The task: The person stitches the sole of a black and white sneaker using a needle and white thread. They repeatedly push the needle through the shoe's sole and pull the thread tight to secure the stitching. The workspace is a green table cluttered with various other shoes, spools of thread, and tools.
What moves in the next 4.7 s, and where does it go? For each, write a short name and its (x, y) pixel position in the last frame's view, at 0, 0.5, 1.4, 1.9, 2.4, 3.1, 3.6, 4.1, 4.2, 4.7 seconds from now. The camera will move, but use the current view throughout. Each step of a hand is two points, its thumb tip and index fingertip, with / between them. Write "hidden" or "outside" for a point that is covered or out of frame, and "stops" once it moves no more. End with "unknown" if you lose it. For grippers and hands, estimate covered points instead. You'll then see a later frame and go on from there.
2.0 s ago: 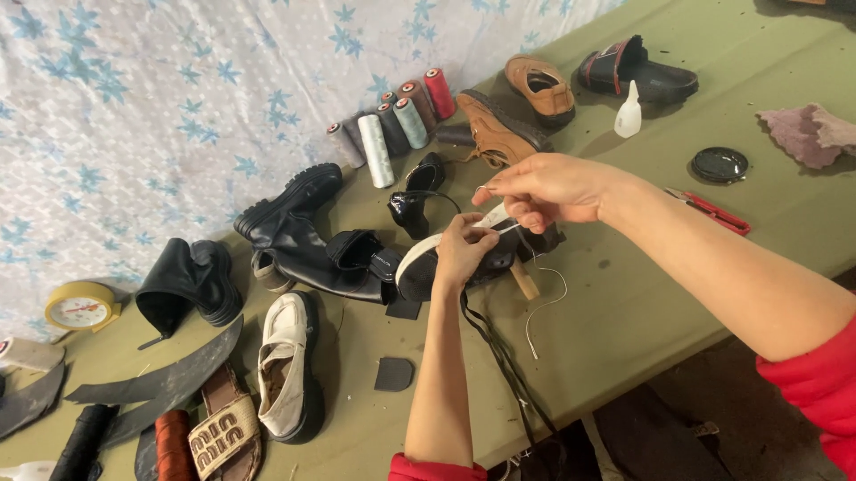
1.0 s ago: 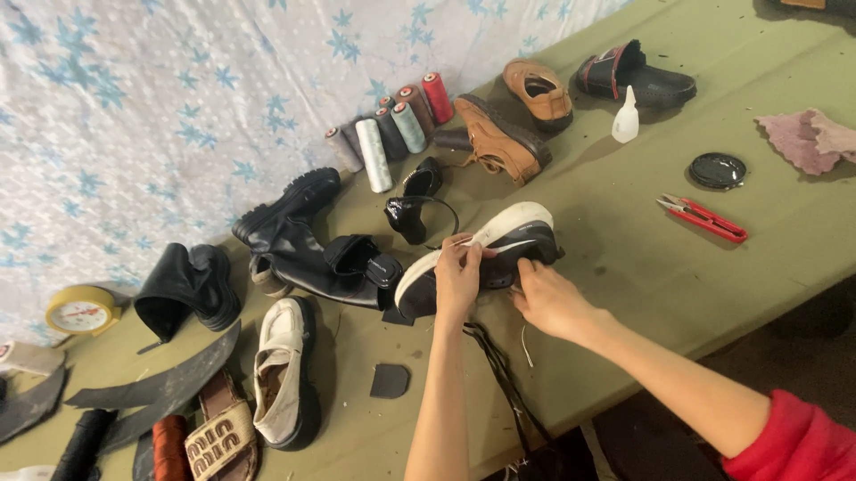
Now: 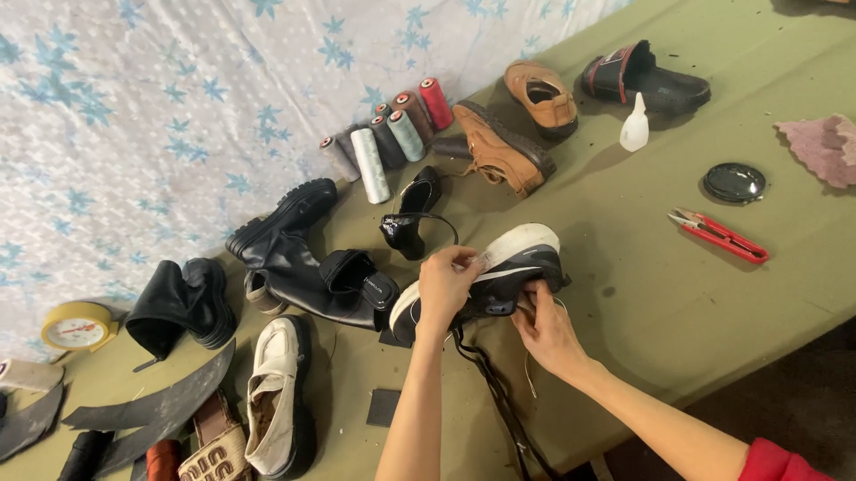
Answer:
white thread: (528, 371) (529, 369) (528, 371) (529, 369) (455, 280) (499, 205) stops
left hand: (481, 267)/(474, 256) (475, 261)/(475, 258) (473, 257)/(473, 256) (485, 245)/(484, 244) (479, 226)/(491, 227) (460, 235)/(470, 215) (482, 257)/(483, 248) (481, 251)/(481, 245) stops

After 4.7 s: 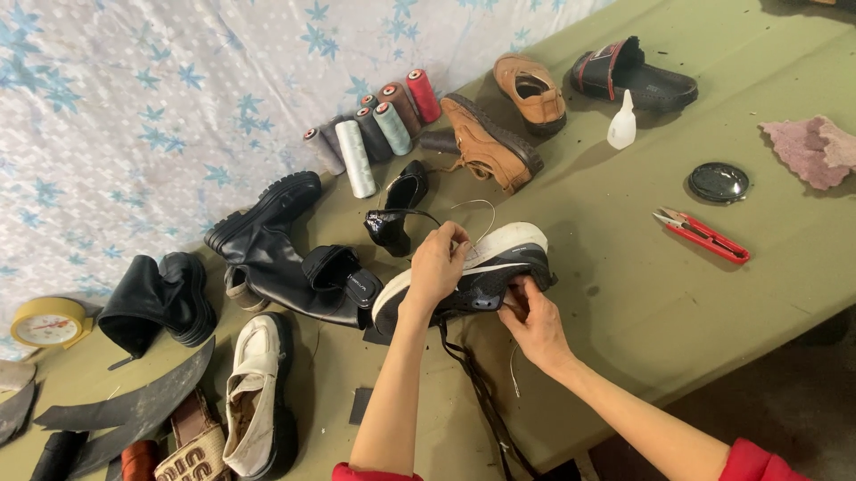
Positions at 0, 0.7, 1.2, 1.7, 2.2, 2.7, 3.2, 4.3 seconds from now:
left hand: (466, 246)/(465, 243) (454, 252)/(465, 258) (509, 324)/(470, 256) (490, 304)/(468, 259) (484, 292)/(463, 254) (470, 283)/(462, 257) (468, 286)/(463, 257) (457, 278)/(460, 258)
right hand: (503, 307)/(507, 287) (504, 308)/(510, 287) (507, 310)/(512, 291) (505, 306)/(509, 286) (508, 305)/(515, 307) (504, 302)/(505, 322) (517, 313)/(524, 324) (521, 317)/(533, 307)

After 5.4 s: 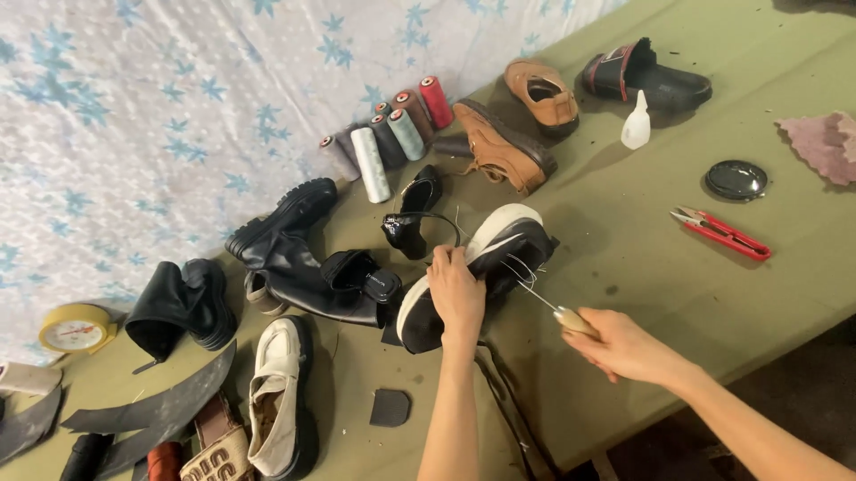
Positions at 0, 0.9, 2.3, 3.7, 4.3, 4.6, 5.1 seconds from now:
black and white sneaker: (476, 278) (489, 310) (463, 277) (466, 279) (461, 281) stops
wooden-handled awl: (575, 322) (667, 283) stops
white thread: (523, 271) (477, 265) (499, 273) (506, 282) (497, 267) (498, 267) (508, 291)
left hand: (469, 279)/(464, 255) (488, 326)/(471, 292) (461, 281)/(455, 255) (471, 285)/(456, 256) (459, 260)/(453, 243) (459, 269)/(439, 235) (480, 281)/(451, 249)
right hand: (565, 334)/(590, 345) (553, 348)/(549, 315) (508, 281)/(505, 283) (518, 290)/(511, 282) (510, 277)/(511, 270) (511, 264)/(506, 255) (507, 271)/(497, 257)

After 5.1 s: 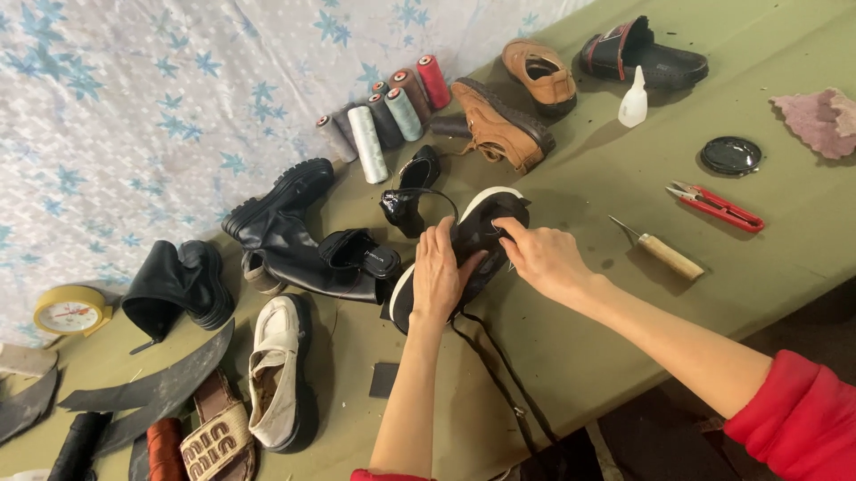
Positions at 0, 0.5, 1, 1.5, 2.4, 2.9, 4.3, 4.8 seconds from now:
black and white sneaker: (460, 257) (468, 259) (474, 264) stops
left hand: (481, 253)/(453, 221) (462, 246)/(465, 234) (458, 263)/(484, 268) (462, 269)/(483, 256) (470, 277)/(506, 268) (496, 273)/(504, 266) (513, 272)/(494, 268) (499, 272)/(492, 270)
right hand: (509, 241)/(499, 228) (528, 250)/(521, 236) (526, 263)/(523, 259) (533, 275)/(527, 267) (530, 272)/(521, 272) (526, 278)/(507, 273) (529, 271)/(513, 267) (518, 272)/(510, 268)

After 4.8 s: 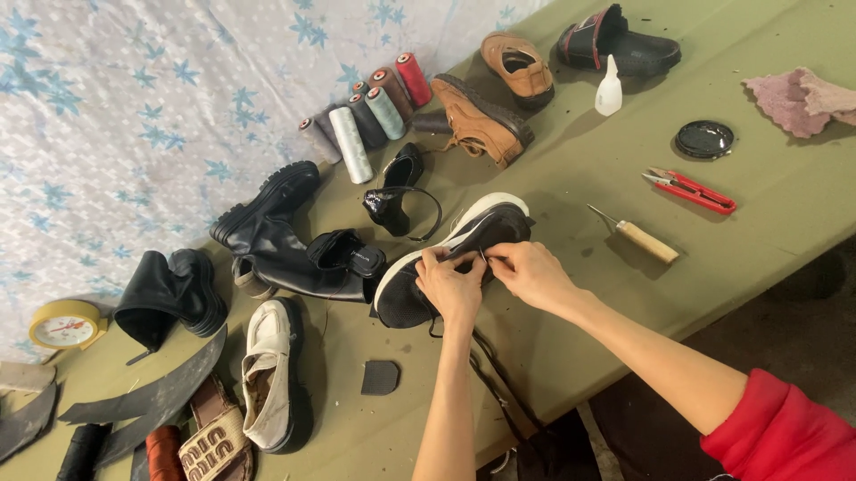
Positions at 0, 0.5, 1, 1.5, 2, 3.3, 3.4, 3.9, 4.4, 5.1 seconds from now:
black and white sneaker: (453, 261) (453, 259) (456, 261) (450, 261) (450, 260) (452, 262) (452, 262) (461, 266) (473, 276) (486, 273)
white thread: (483, 257) (479, 254) (484, 255) (485, 254) (483, 254) (502, 266) (510, 273) (525, 301) (521, 271) (462, 218)
left hand: (481, 263)/(474, 262) (477, 261)/(473, 262) (480, 263)/(476, 265) (474, 256)/(471, 258) (474, 254)/(469, 258) (477, 256)/(474, 257) (479, 257)/(474, 258) (495, 271)/(488, 276) (510, 300)/(511, 310) (483, 235)/(478, 235)
right hand: (496, 262)/(489, 259) (490, 256)/(485, 257) (492, 252)/(490, 250) (502, 257)/(496, 252) (488, 258)/(483, 256) (533, 284)/(532, 302) (553, 297)/(550, 314) (495, 261)/(495, 260) (515, 273)/(512, 276) (523, 285)/(523, 291)

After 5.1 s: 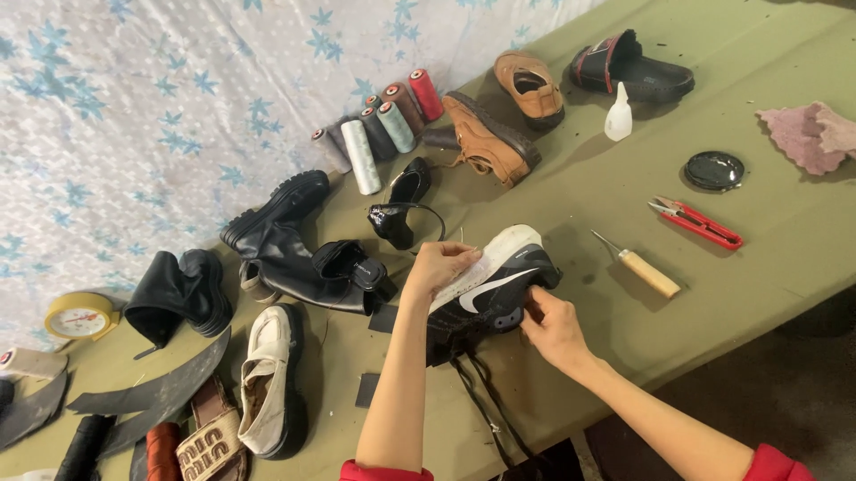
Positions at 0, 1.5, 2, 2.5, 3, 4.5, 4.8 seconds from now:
black and white sneaker: (484, 294) (476, 296) (467, 290) (460, 284) (459, 284) (469, 313) (462, 311)
white thread: (463, 238) (437, 262) (517, 301) (507, 291) (525, 297) (457, 283) (453, 285)
left hand: (482, 256)/(477, 255) (502, 334)/(485, 268) (488, 299)/(469, 272) (471, 285)/(459, 267) (465, 274)/(458, 269) (460, 253)/(452, 288) (460, 268)/(443, 280)
right hand: (520, 308)/(520, 314) (521, 302)/(526, 315) (518, 293)/(523, 310) (520, 309)/(524, 329) (550, 321)/(559, 340) (482, 320)/(480, 266) (477, 319)/(474, 259)

